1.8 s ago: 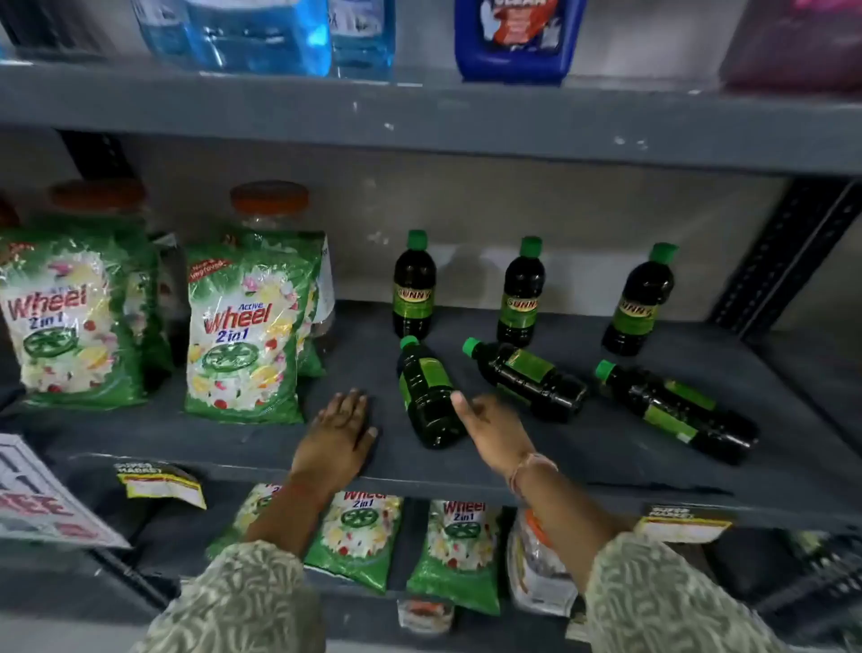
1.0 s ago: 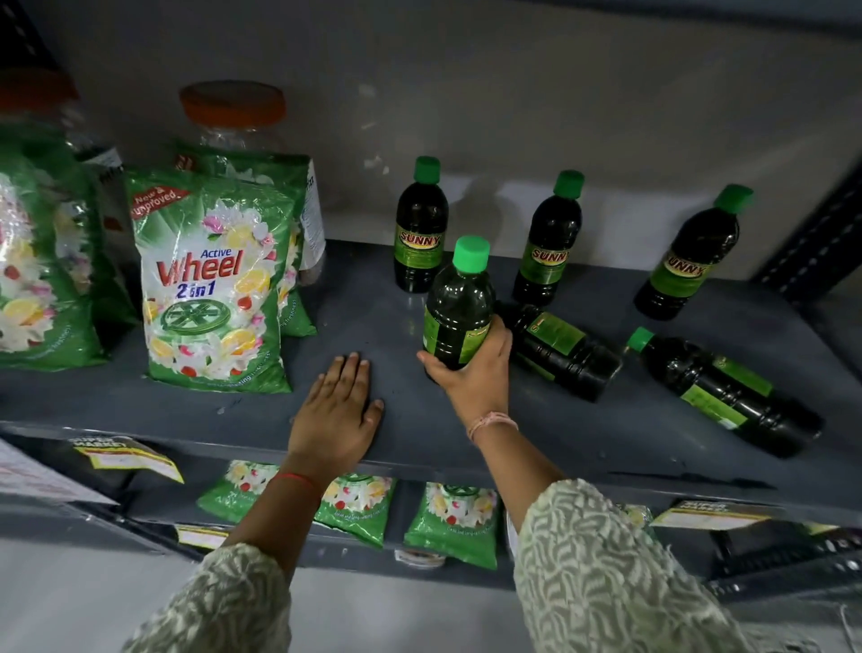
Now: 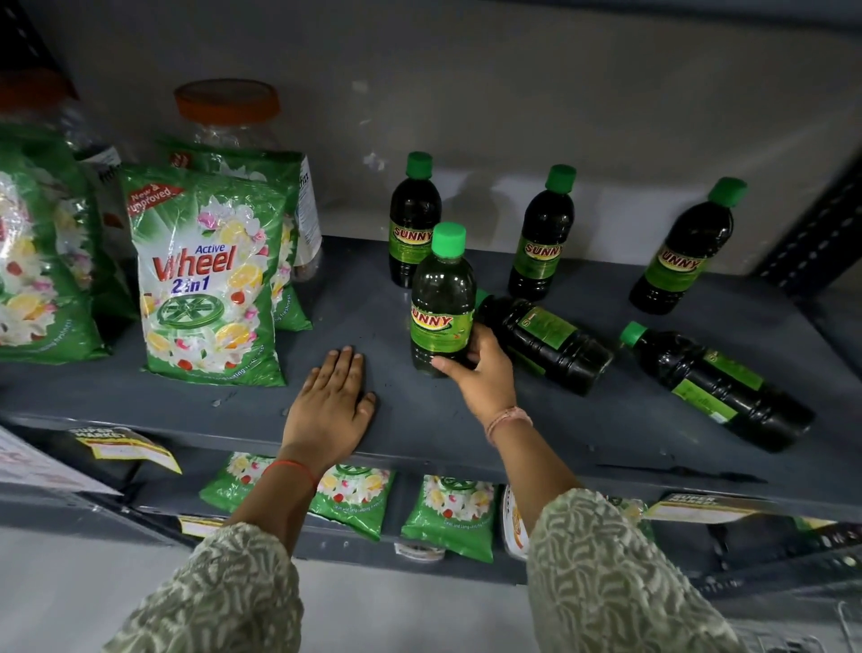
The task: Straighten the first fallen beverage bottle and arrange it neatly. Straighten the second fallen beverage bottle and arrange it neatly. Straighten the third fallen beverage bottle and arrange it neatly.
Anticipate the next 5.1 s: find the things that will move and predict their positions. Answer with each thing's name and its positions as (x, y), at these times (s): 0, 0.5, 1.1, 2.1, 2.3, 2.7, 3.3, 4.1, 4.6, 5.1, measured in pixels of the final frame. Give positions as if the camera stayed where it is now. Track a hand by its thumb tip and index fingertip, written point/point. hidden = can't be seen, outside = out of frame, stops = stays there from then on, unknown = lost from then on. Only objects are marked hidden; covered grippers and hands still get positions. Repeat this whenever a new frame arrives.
dark Sunny bottle with green cap: (442, 304) (444, 299) (445, 342) (446, 377) stops
dark Sunny bottle with green cap: (545, 341) (545, 341) (545, 341) (531, 296) (547, 304) (548, 311) (541, 319) (546, 365) (543, 373) (540, 375)
dark Sunny bottle with green cap: (721, 385) (721, 385) (721, 385) (721, 385) (721, 385) (721, 385) (721, 385) (721, 385) (721, 385) (688, 377)
left hand: (370, 393)/(356, 347) (371, 394)/(355, 347) (371, 385)/(359, 347) (384, 384)/(376, 347) (383, 385)/(376, 346) (384, 385)/(375, 346) (385, 385)/(376, 347) (389, 398)/(380, 360) (389, 407)/(383, 369) (390, 406)/(384, 367)
right hand: (429, 361)/(454, 327) (421, 362)/(458, 329) (429, 408)/(465, 370) (497, 335)/(546, 324) (499, 344)/(556, 330) (497, 360)/(563, 319) (520, 387)/(533, 344) (513, 433)/(544, 399) (532, 441)/(592, 389) (665, 409)/(696, 360)

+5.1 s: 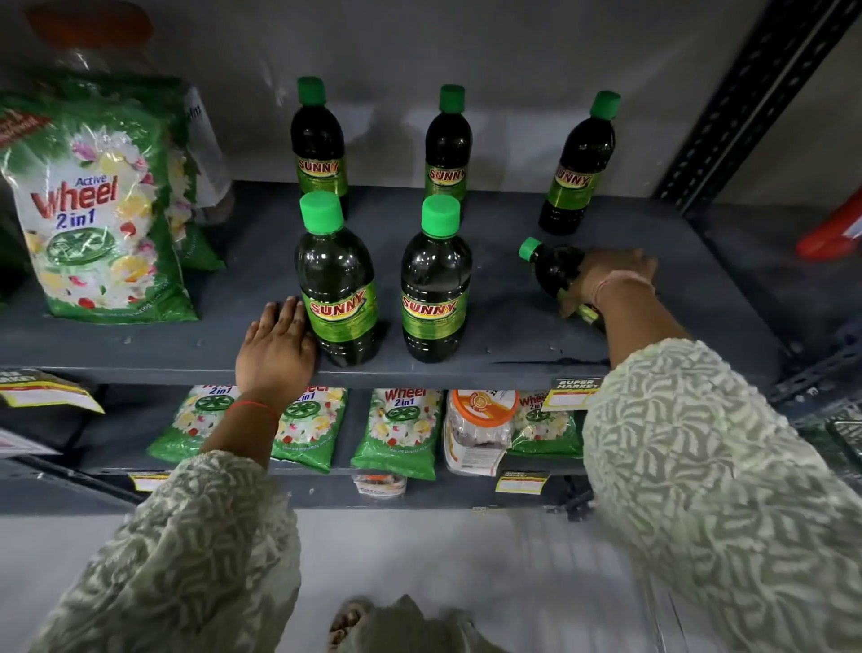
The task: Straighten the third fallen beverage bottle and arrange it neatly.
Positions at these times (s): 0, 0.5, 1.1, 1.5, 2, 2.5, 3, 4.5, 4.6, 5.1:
dark Sunny bottle with green cap: (337, 284) (337, 284) (337, 284) (337, 284) (337, 284) (337, 284) (337, 284) (338, 288) (337, 287) (284, 285)
dark Sunny bottle with green cap: (435, 284) (435, 284) (435, 284) (435, 284) (435, 284) (435, 284) (435, 284) (480, 281) (480, 282) (461, 286)
dark Sunny bottle with green cap: (576, 281) (539, 230) (538, 226) (533, 230) (522, 232) (528, 268) (533, 285) (658, 298) stops
left hand: (304, 330)/(298, 296) (307, 332)/(297, 297) (305, 331)/(298, 297) (303, 331)/(296, 295) (304, 329)/(298, 292) (303, 330)/(296, 296) (309, 352)/(298, 350) (386, 348)/(304, 309) (371, 348)/(317, 314) (327, 348)/(279, 315)
right hand: (558, 313)/(587, 268) (497, 239)/(562, 228) (505, 290)/(545, 262) (485, 291)/(552, 251) (485, 299)/(544, 245) (483, 330)/(528, 308) (479, 349)/(545, 310) (447, 360)/(490, 312) (448, 355)/(488, 316) (429, 359)/(469, 323)

